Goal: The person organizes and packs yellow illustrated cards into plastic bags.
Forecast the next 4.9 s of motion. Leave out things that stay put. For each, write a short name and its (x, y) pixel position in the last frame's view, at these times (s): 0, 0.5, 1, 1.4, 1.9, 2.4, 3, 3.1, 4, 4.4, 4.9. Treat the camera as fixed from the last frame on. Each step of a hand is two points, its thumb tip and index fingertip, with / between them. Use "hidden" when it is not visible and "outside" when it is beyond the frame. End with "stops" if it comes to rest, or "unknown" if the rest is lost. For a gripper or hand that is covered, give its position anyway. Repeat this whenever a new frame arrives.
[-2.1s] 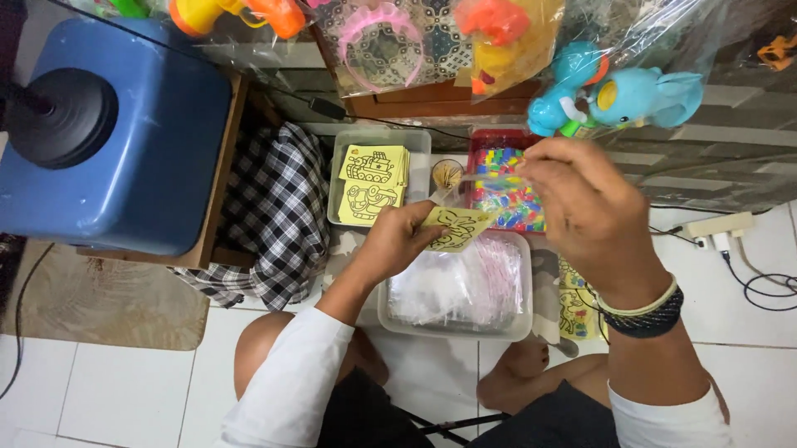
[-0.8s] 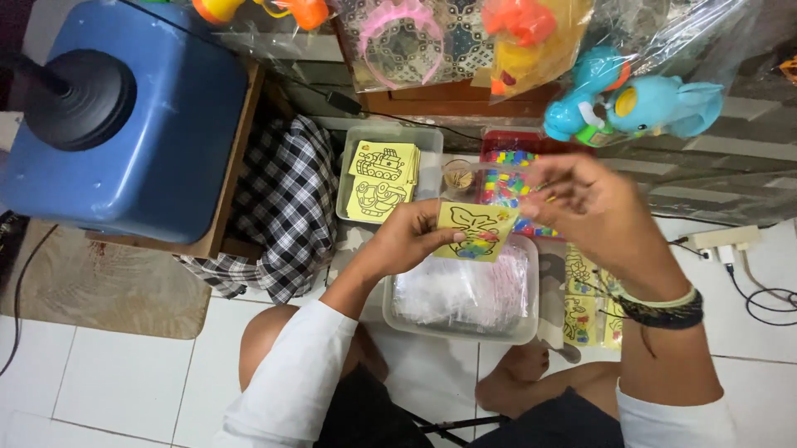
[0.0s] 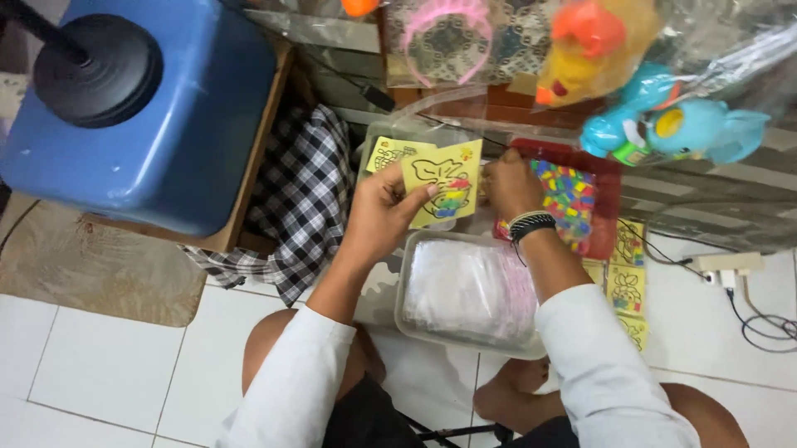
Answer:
yellow fish card in clear bag: (442, 182) (427, 181) (451, 190) (514, 219) (514, 237) (511, 240) (511, 241) (514, 242) (516, 242) (523, 243) (511, 235)
wooden toothpick: hidden hidden (554, 164) (561, 189) hidden hidden hidden hidden hidden hidden hidden
left hand: (437, 192)/(436, 177) (418, 191)/(417, 169) (438, 199)/(437, 191) (481, 231)/(483, 219) (486, 246)/(484, 239) (487, 251)/(486, 244) (495, 248)/(500, 238) (500, 252)/(505, 238) (499, 207)/(508, 183) (515, 225)/(520, 169) (501, 219)/(515, 199)
right hand: (489, 184)/(484, 178) (498, 180)/(499, 174) (588, 174)/(579, 172) (613, 180)/(587, 184) (563, 237)/(546, 226) (557, 238)/(548, 229) (570, 224)/(600, 161) (546, 223)/(554, 201) (561, 213)/(544, 225) (572, 204)/(552, 218) (553, 222)/(569, 181)

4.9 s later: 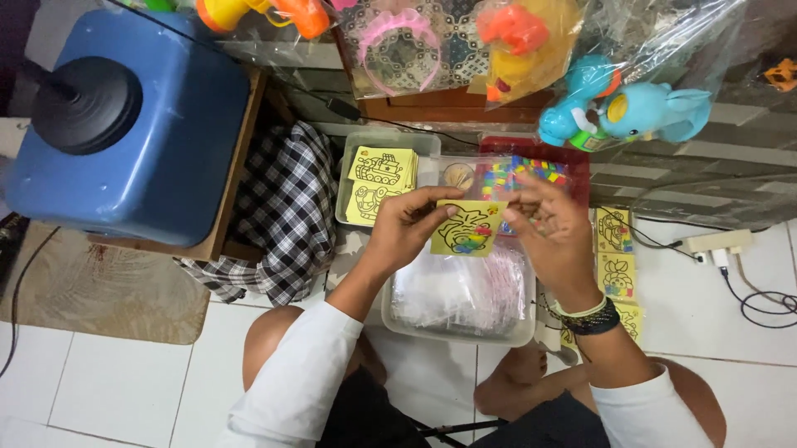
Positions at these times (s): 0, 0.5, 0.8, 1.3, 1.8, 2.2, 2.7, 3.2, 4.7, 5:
yellow fish card in clear bag: (467, 228) (465, 225) (467, 223) (472, 234) (472, 225) (487, 215) (672, 237) (598, 267) hidden (615, 275)
left hand: (458, 213)/(467, 193) (451, 213)/(461, 197) (450, 212)/(450, 205) (446, 225)/(452, 207) (450, 218)/(450, 205) (455, 219)/(452, 200) (445, 233)/(450, 219) (428, 224)/(431, 216) (434, 286)/(440, 277) (429, 294)/(432, 266)
right hand: (504, 212)/(515, 172) (498, 217)/(496, 203) (499, 215)/(498, 209) (500, 212)/(498, 205) (503, 215)/(508, 202) (519, 216)/(523, 203) (705, 247)/(723, 232) (620, 271)/(629, 263) (565, 232)/(560, 218) (514, 251)/(511, 240)

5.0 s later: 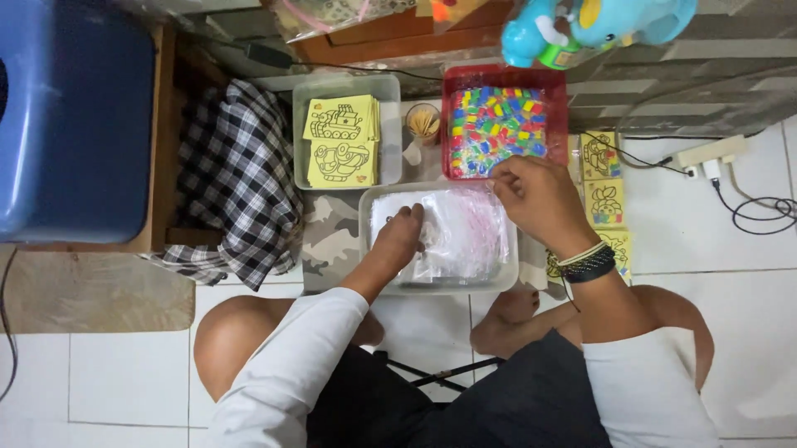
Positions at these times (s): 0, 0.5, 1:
empty clear plastic bag: (436, 230) (453, 217) (455, 209)
left hand: (418, 248)/(417, 218) (424, 238)/(431, 210) (433, 240)/(439, 212)
right hand: (497, 191)/(493, 179) (474, 208)/(488, 171) (478, 182)/(482, 158)

